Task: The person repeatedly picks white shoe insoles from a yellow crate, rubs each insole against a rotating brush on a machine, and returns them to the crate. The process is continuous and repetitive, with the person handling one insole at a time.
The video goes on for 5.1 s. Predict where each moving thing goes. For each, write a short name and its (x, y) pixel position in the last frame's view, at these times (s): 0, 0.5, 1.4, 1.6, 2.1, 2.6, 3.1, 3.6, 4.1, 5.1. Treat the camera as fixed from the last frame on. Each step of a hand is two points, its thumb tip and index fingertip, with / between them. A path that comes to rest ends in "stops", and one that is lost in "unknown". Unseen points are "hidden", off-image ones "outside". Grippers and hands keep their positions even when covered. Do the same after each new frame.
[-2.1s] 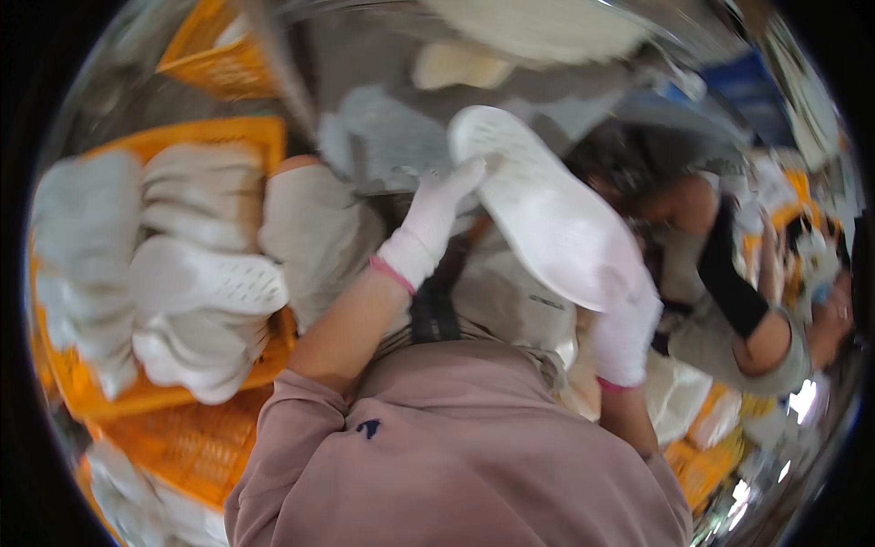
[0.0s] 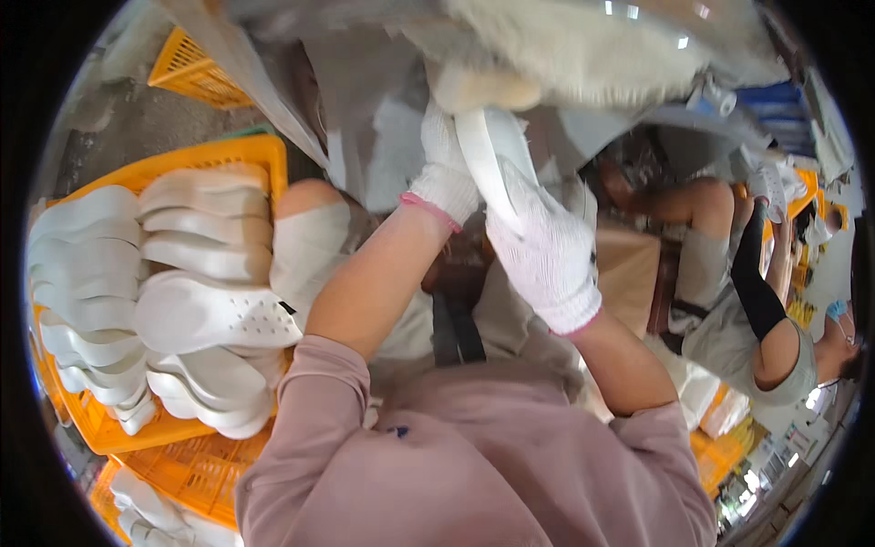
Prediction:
white perforated shoe insole: (495, 161) (509, 216) (483, 149) (485, 122) (508, 191) (618, 207) hidden hidden hidden hidden
white perforated shoe insole: (216, 315) (216, 315) (216, 315) (216, 315) (216, 315) (216, 315) (192, 311) (559, 237) (519, 120) (564, 194)
left hand: (452, 84)/(494, 82) (460, 103)/(503, 111) (484, 114)/(496, 111) (421, 116)/(475, 103) (437, 110)/(480, 108) (445, 190)/(429, 173) (255, 304)/(253, 288) (524, 186)/(527, 174) (461, 124)/(434, 109) (549, 127)/(540, 116)
right hand: (512, 211)/(501, 164) (462, 160)/(480, 121) (458, 167)/(502, 137) (450, 155)/(487, 129) (505, 276)/(522, 240) (609, 314)/(604, 299) (572, 269)/(571, 232) (603, 304)/(606, 269) (561, 108)/(576, 97) (579, 114)/(584, 98)

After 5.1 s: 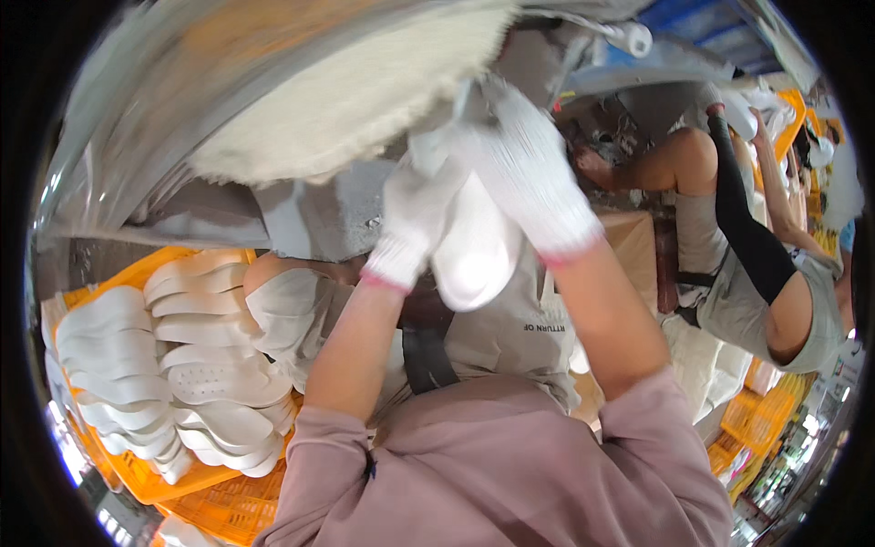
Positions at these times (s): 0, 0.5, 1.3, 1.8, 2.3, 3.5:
white perforated shoe insole: (472, 219) (393, 204) (388, 235) (385, 211) (370, 179) (613, 264)
left hand: (455, 147)/(449, 136) (339, 151)/(374, 127) (324, 132)/(392, 124) (338, 138)/(399, 117) (385, 167)/(356, 140) (280, 323)/(257, 314)
right hand: (463, 129)/(476, 105) (422, 253)/(413, 223) (348, 244)/(363, 240) (396, 251)/(407, 208) (358, 205)/(382, 159) (626, 290)/(631, 273)

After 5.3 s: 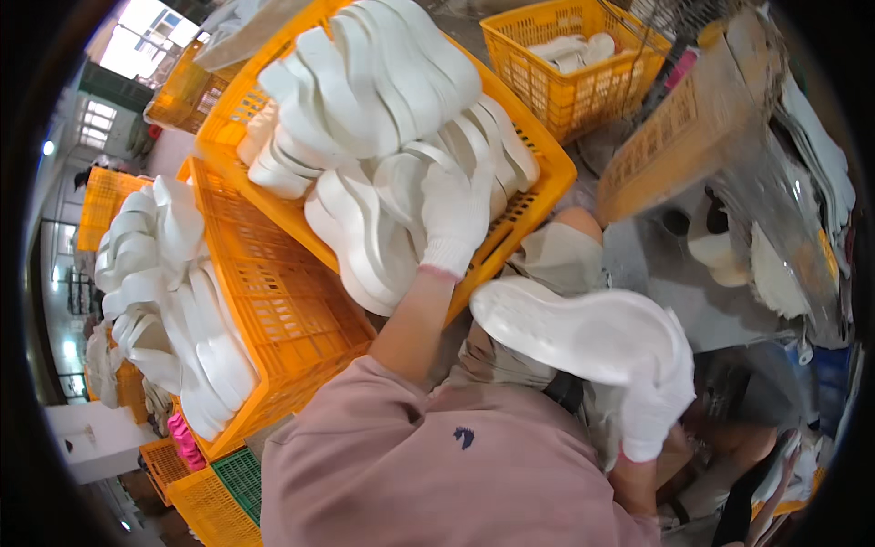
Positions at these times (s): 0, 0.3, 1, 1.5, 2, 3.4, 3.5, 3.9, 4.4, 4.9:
white perforated shoe insole: (574, 332) (693, 391) (695, 280) (716, 340) (657, 326) (656, 313) (652, 324) (663, 292) (667, 298) (666, 336)
left hand: (478, 169)/(450, 166) (623, 316)/(619, 283) (685, 243)/(675, 239) (725, 306)/(723, 299) (704, 313)/(705, 301) (678, 229)/(692, 263) (670, 241)/(688, 279) (680, 253)/(690, 259) (666, 218)/(693, 247) (667, 246)/(688, 257)
right hand: (629, 340)/(649, 305) (699, 446)/(706, 432) (731, 315)/(730, 312) (724, 346)/(747, 347) (736, 293)/(738, 293) (651, 314)/(672, 282) (641, 334)/(679, 308) (662, 292)/(692, 288) (659, 333)/(672, 319) (667, 362)/(669, 347)

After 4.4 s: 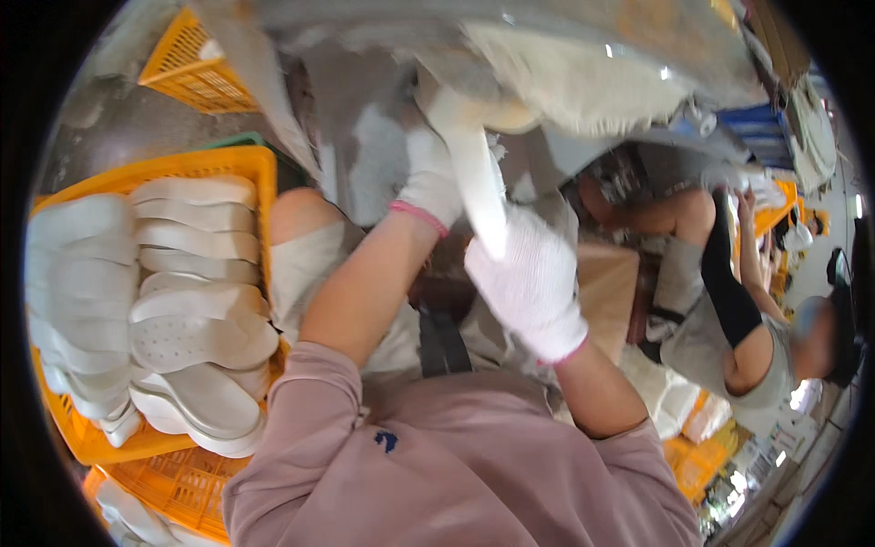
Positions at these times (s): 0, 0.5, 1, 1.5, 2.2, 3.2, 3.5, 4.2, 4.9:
white perforated shoe insole: (474, 175) (507, 215) (610, 317) hidden hidden hidden hidden hidden hidden
white perforated shoe insole: (202, 341) (202, 341) (192, 346) (230, 283) (476, 333) (462, 153) (564, 170) (554, 156) (469, 144)
left hand: (402, 98)/(461, 99) (427, 125)/(465, 113) (207, 334)/(181, 322) (253, 319)/(253, 304) (220, 265)/(182, 241) (458, 159)/(444, 140) (539, 123)/(535, 123) (535, 140)/(535, 142) (474, 134)/(475, 121)
right hand: (485, 238)/(490, 208) (520, 267)/(512, 239) (613, 324)/(622, 308) (296, 326)/(255, 288) (577, 290)/(566, 250) (537, 131)/(554, 119) (584, 183)/(614, 157) (559, 214)/(560, 170) (464, 167)/(478, 146)

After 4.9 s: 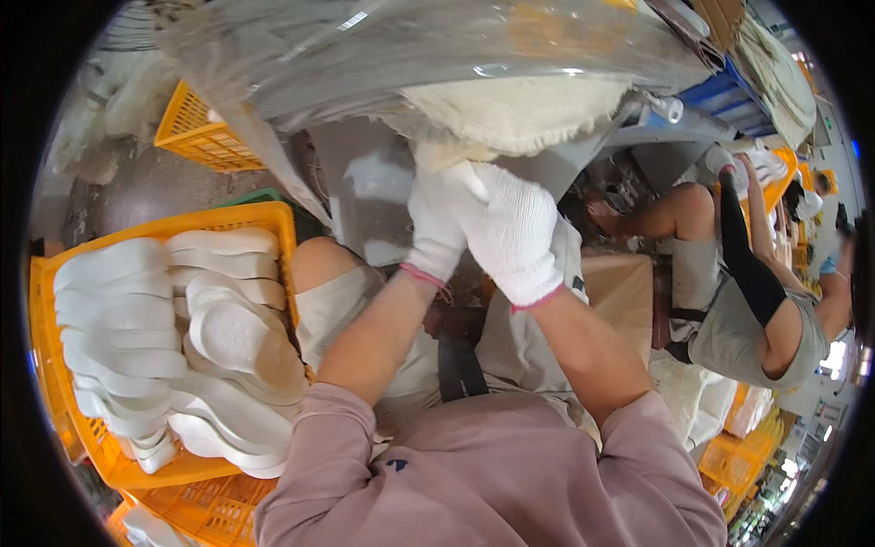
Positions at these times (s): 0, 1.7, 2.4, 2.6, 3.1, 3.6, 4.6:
white perforated shoe insole: (462, 178) (472, 220) (632, 319) hidden hidden hidden hidden
white perforated shoe insole: (246, 345) (246, 345) (220, 308) (261, 291) (221, 357) (424, 285) (586, 218)
left hand: (463, 168)/(464, 155) (399, 153)/(443, 143) (225, 303)/(202, 303) (295, 319)/(288, 299) (200, 405)/(150, 390) (422, 290)/(415, 264) (534, 151)/(538, 147)
right hand: (453, 199)/(463, 178) (485, 275)/(492, 250) (625, 337)/(635, 319) (580, 321)/(579, 290) (491, 337)/(517, 258) (511, 318)/(519, 272) (604, 258)/(610, 232)

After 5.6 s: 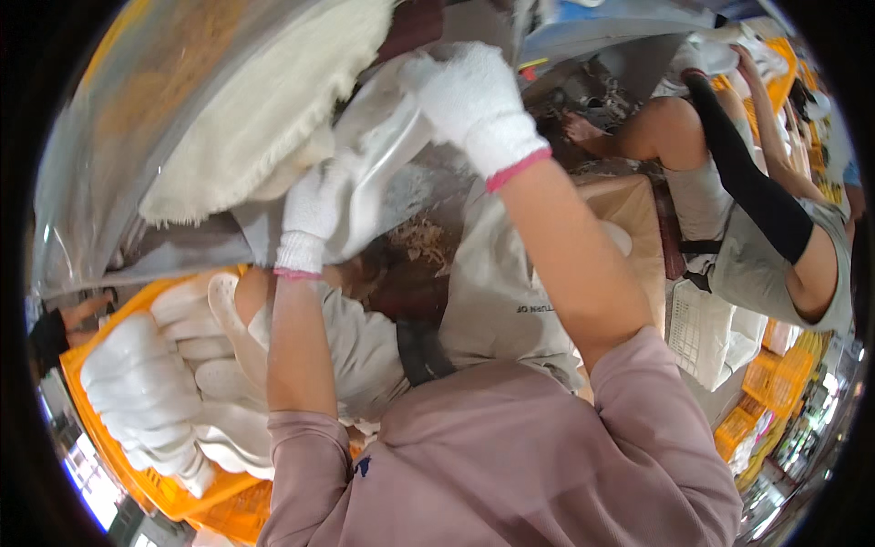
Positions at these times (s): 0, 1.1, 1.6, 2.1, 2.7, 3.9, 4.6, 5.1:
white perforated shoe insole: (376, 144) (354, 152) (380, 226) (361, 184) (374, 190) hidden hidden hidden
white perforated shoe insole: (239, 325) (239, 325) (239, 325) (239, 325) (239, 325) (181, 362) (391, 113) (445, 81)
left hand: (375, 152)/(356, 150) (351, 149)/(354, 131) (332, 141)/(369, 128) (352, 148)/(369, 134) (325, 144)/(353, 132) (178, 369)/(166, 356) (353, 120)/(357, 116) (416, 79)/(434, 87)
right hand: (408, 71)/(427, 74) (331, 194)/(346, 173) (363, 294)/(362, 232) (332, 228)/(353, 173) (389, 275)/(394, 254) (515, 259)/(517, 234) (428, 121)/(436, 101) (457, 113)/(510, 56)

